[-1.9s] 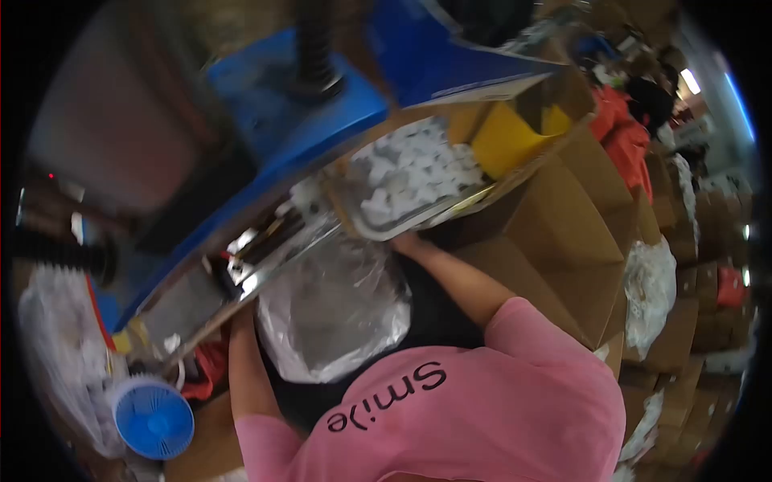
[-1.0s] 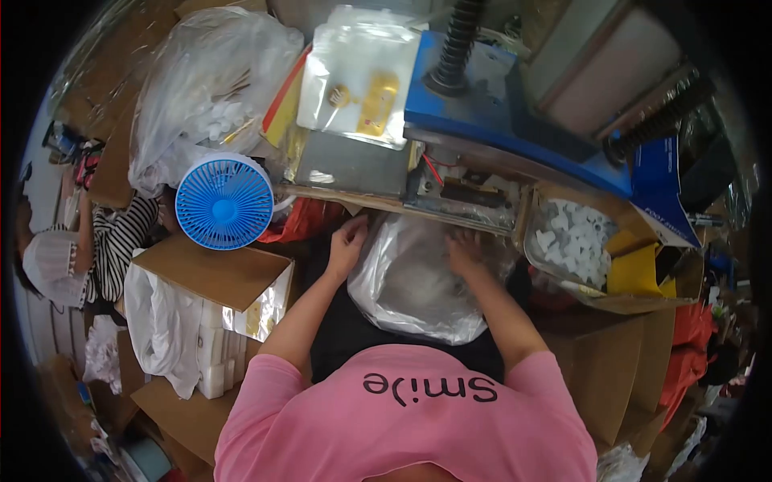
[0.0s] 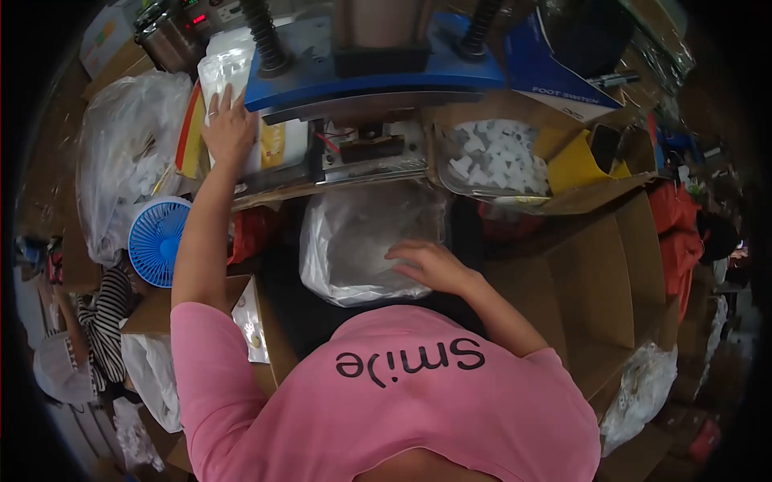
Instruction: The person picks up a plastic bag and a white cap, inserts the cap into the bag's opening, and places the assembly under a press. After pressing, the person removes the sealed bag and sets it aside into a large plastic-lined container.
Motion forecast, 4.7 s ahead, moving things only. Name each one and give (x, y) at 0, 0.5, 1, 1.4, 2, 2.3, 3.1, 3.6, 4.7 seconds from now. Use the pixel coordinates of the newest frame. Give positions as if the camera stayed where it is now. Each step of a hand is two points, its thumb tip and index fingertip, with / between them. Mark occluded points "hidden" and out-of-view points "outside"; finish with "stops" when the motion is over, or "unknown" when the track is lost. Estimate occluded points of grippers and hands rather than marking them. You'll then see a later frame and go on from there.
clear pouch with gold print: (259, 135) (280, 154) (345, 203) (372, 236) (379, 200) (378, 191) hidden hidden hidden
clear pouch with gold print: hidden hidden (246, 131) (246, 131) (246, 131) (269, 158) (373, 238) (376, 208) (379, 232)
clear pouch with gold print: hidden hidden hidden hidden hidden hidden (252, 134) (252, 134) (344, 212)
white plastic spout cap: hidden hidden (448, 166) (381, 199) hidden hidden hidden hidden hidden
white plastic spout cap: hidden hidden hidden hidden (449, 161) (459, 156) (394, 203) (366, 155) (363, 172)
left hand: (244, 110)/(244, 88) (289, 197)/(277, 171) (334, 223)/(333, 220) (368, 239)/(366, 239) (354, 171)/(357, 177) (279, 200)/(274, 179) (352, 238)/(347, 238) (362, 197)/(363, 207) (348, 230)/(347, 228)
right hand: (401, 272)/(393, 261) (477, 176)/(479, 161) (455, 178)/(452, 163) (386, 210)/(378, 192) (452, 160)/(459, 150) (457, 161)/(456, 148) (389, 207)/(386, 191) (421, 162)/(422, 143) (379, 200)/(375, 183)

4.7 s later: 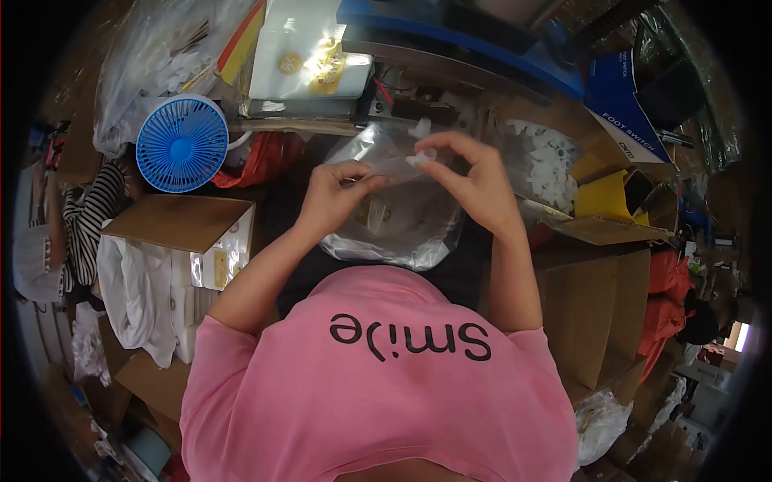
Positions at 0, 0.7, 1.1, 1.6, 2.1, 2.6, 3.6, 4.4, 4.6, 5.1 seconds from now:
clear pouch with gold print: (380, 163) (409, 147) (421, 135) hidden hidden hidden hidden hidden hidden hidden
clear pouch with gold print: (306, 55) (306, 55) (310, 83) (389, 177) (408, 169) (420, 144) hidden hidden hidden hidden
clear pouch with gold print: hidden hidden hidden (305, 57) (305, 57) (302, 56) (417, 155) (420, 147) (420, 147) hidden
clear pouch with gold print: hidden hidden hidden hidden hidden hidden (304, 51) (329, 113) (373, 157) (411, 159)
white plastic spout cap: (419, 159) hidden hidden (416, 194) hidden hidden hidden hidden hidden hidden
white plastic spout cap: hidden hidden hidden (466, 150) (427, 117) hidden hidden hidden hidden hidden
white plastic spout cap: hidden hidden hidden hidden hidden (502, 135) (429, 97) (422, 120) (420, 126) hidden
white plastic spout cap: hidden hidden hidden hidden hidden hidden hidden (522, 168) (461, 160) (429, 107)
left hand: (380, 181)/(378, 179) (396, 109)/(392, 106) (302, 121)/(306, 109) (383, 177)/(376, 171) (402, 154)/(402, 160) (361, 85)/(341, 66) (411, 129)/(413, 136) (320, 128)/(321, 125) (373, 173)/(367, 172) (409, 148)/(406, 157)
right hand: (428, 160)/(428, 142) (523, 170)/(531, 159) (526, 152)/(533, 138) (470, 161)/(469, 143) (470, 137)/(472, 116) (504, 136)/(504, 123) (520, 142)/(531, 136) (520, 176)/(521, 163) (467, 165)/(469, 150) (475, 134)/(482, 116)

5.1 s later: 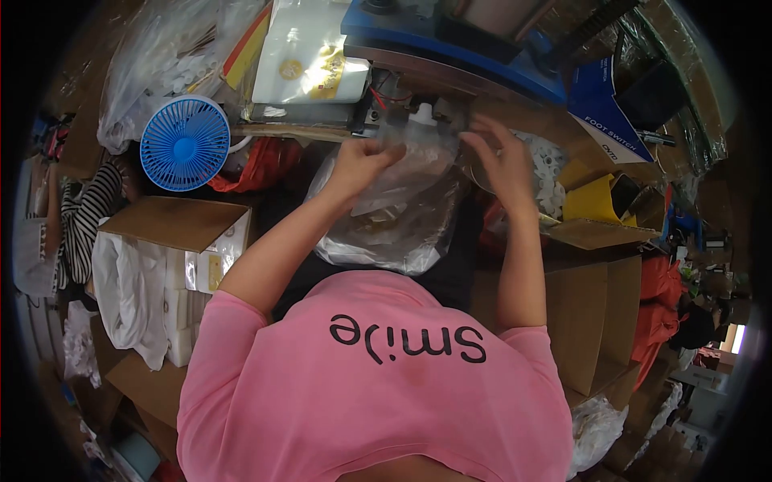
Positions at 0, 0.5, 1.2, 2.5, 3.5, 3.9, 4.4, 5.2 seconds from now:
clear pouch with gold print: (404, 166) (420, 150) hidden hidden hidden hidden hidden hidden
clear pouch with gold print: (306, 60) (308, 63) (386, 194) (388, 193) hidden hidden hidden hidden
clear pouch with gold print: hidden hidden (308, 59) (384, 172) (406, 166) (411, 167) (414, 153) hidden
clear pouch with gold print: hidden hidden hidden (306, 59) (306, 59) (306, 59) (318, 111) (418, 162)
white plastic spout cap: hidden (502, 152) (418, 165) (401, 145) hidden hidden hidden hidden
white plastic spout cap: hidden hidden hidden (427, 153) (430, 122) hidden hidden hidden
white plastic spout cap: hidden hidden hidden hidden hidden hidden (517, 148) (424, 107)
left hand: (403, 154)/(400, 163) (337, 113)/(330, 95) (379, 189)/(379, 188) (370, 181)/(372, 175) (403, 156)/(404, 160) (402, 130)/(403, 137) (312, 129)/(315, 123) (409, 134)/(410, 143)
right hand: (466, 141)/(472, 124) (497, 159)/(502, 145) (427, 171)/(422, 151) (425, 160)/(434, 146) (454, 136)/(457, 119) (515, 161)/(521, 149) (514, 155)/(517, 145) (535, 162)/(543, 157)

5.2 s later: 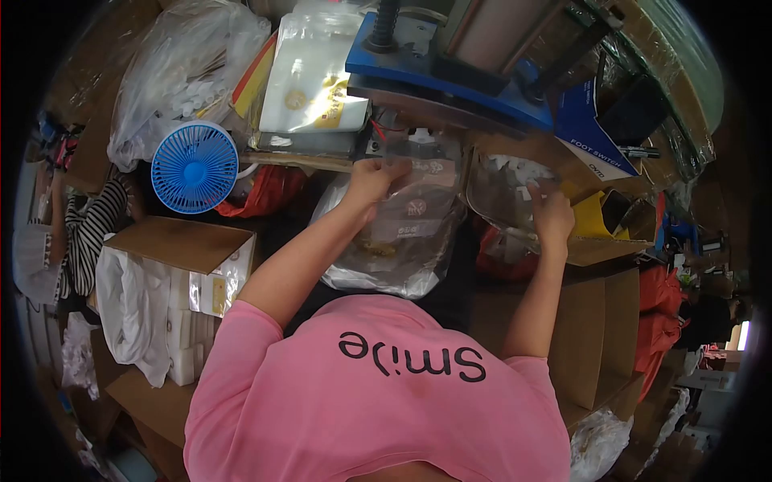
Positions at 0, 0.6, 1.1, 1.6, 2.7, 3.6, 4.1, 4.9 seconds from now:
clear pouch with gold print: (416, 190) (415, 173) hidden hidden hidden hidden hidden hidden
clear pouch with gold print: (310, 89) (317, 128) (397, 223) (414, 195) hidden hidden hidden hidden
clear pouch with gold print: hidden hidden (312, 91) (312, 91) (391, 220) (416, 176) hidden hidden
clear pouch with gold print: hidden hidden hidden hidden (315, 90) (318, 126) (385, 208) (408, 188)
white plastic spout cap: hidden (515, 173) (416, 206) (421, 140) hidden hidden hidden hidden
white plastic spout cap: hidden hidden hidden hidden hidden hidden (425, 193) (421, 138)
left hand: (408, 164)/(409, 173) (316, 163)/(314, 140) (381, 227)/(378, 224) (410, 164)/(408, 173) (391, 215)/(392, 216) (324, 168)/(319, 138) (374, 215)/(371, 215) (405, 178)/(403, 186)
right hand: (527, 185)/(535, 179) (509, 177)/(514, 169) (424, 207)/(422, 191) (528, 195)/(535, 190) (421, 197)/(419, 179) (512, 189)/(514, 179) (435, 192)/(440, 176) (504, 177)/(512, 170)

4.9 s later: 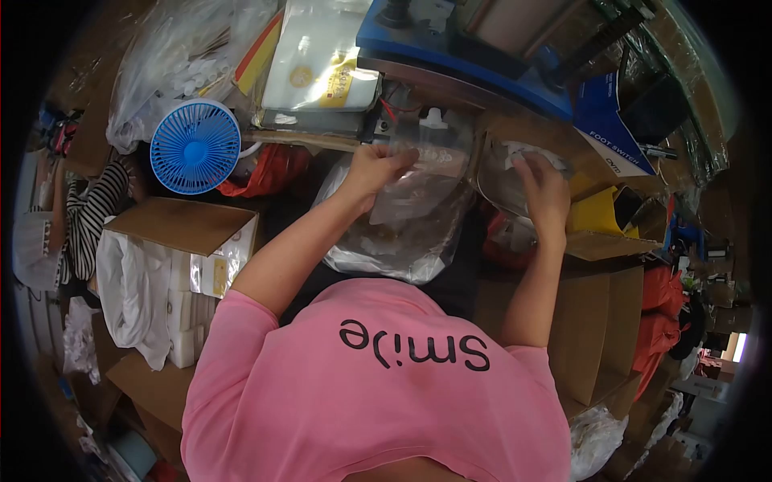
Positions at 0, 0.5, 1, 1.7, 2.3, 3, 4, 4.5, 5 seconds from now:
clear pouch with gold print: (318, 67) (320, 67) (362, 160) (423, 174) (422, 162) hidden hidden hidden hidden
clear pouch with gold print: hidden hidden (319, 66) (319, 66) (328, 115) (418, 164) (417, 181) hidden hidden
clear pouch with gold print: hidden hidden hidden hidden hidden (320, 67) (366, 160) (422, 164) (426, 157)
white plastic spout cap: hidden hidden (475, 160) (432, 119) hidden hidden hidden hidden hidden
white plastic spout cap: hidden hidden hidden hidden (503, 156) (432, 121) (430, 128) hidden hidden
white plastic spout cap: hidden hidden hidden hidden hidden hidden (448, 162) (434, 119) hidden
left hand: (415, 161)/(412, 168) (349, 117)/(332, 83) (366, 177)/(363, 177) (416, 145)/(416, 153) (320, 138)/(321, 128) (409, 154)/(408, 163) (367, 177)/(361, 178) (417, 154)/(413, 166) (359, 100)/(347, 80)
right hand: (518, 165)/(526, 158) (525, 191)/(531, 184) (480, 164)/(482, 155) (517, 160)/(524, 153) (503, 161)/(507, 154) (521, 158)/(531, 150) (457, 166)/(463, 152) (532, 159)/(545, 152) (517, 175)/(529, 166)

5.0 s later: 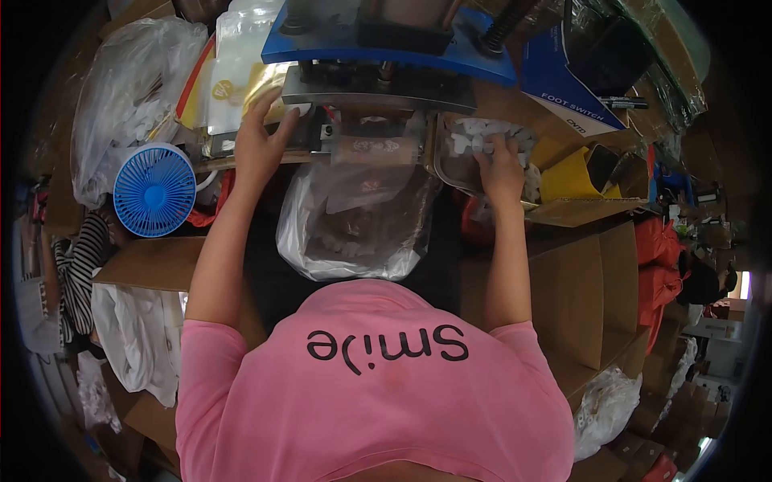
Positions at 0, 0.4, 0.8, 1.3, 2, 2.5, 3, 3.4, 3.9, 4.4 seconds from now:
clear pouch with gold print: (244, 84) (261, 106) (263, 124) (248, 80) (251, 99) (343, 189) (350, 199) (359, 185) (363, 165) (363, 165)
clear pouch with gold print: hidden hidden hidden hidden hidden (253, 101) (253, 101) (253, 101) (253, 101) (307, 154)
white plastic spout cap: hidden hidden hidden hidden (493, 150) (408, 173) (400, 169) (378, 137) hidden hidden
white plastic spout cap: hidden hidden hidden hidden hidden hidden hidden hidden (448, 167) (431, 147)
left hand: (294, 111)/(280, 93) (267, 135)/(252, 106) (262, 164)/(258, 140) (266, 121)/(263, 101) (247, 124)/(244, 119) (331, 198)/(328, 198) (348, 206)/(344, 205) (357, 179)/(361, 188) (328, 130)/(322, 122) (304, 171)/(302, 168)
right hand: (478, 153)/(489, 141) (476, 152)/(486, 142) (480, 161)/(488, 150) (484, 153)/(491, 142) (487, 153)/(492, 143) (406, 176)/(411, 159) (399, 175)/(408, 160) (400, 145)/(402, 128) (447, 171)/(447, 157) (434, 155)/(436, 140)

